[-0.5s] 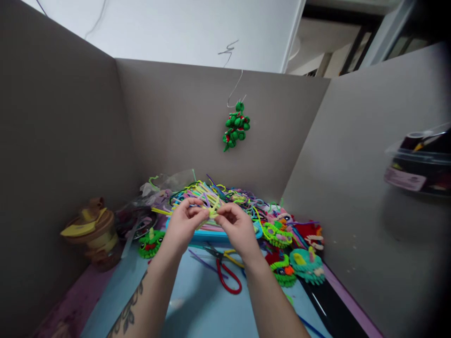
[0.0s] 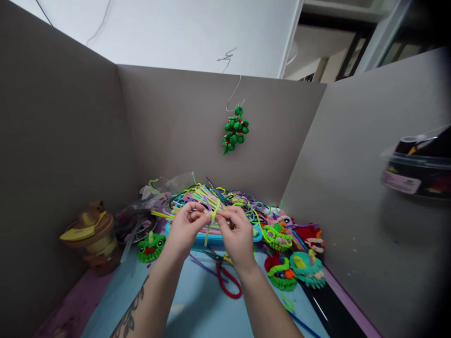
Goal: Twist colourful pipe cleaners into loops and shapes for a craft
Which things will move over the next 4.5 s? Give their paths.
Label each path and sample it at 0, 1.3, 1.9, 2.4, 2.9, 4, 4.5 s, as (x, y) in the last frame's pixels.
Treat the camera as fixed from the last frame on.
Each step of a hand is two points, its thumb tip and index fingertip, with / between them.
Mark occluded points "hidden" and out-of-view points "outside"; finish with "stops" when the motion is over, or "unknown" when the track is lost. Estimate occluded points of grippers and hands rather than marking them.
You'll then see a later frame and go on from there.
pale yellow pipe cleaner: (213, 216) (213, 219) (215, 212) (217, 212) (216, 211) (213, 208) (219, 207)
left hand: (212, 213)/(203, 211) (208, 212)/(194, 206) (213, 215)/(199, 209) (211, 211)/(201, 208) (217, 216)/(204, 206) (211, 209)/(199, 204) (218, 213)/(211, 208)
right hand: (219, 215)/(216, 215) (222, 221)/(222, 229) (218, 216)/(218, 215) (221, 214)/(221, 218) (219, 213)/(219, 215) (231, 210)/(232, 204) (234, 211)/(228, 208)

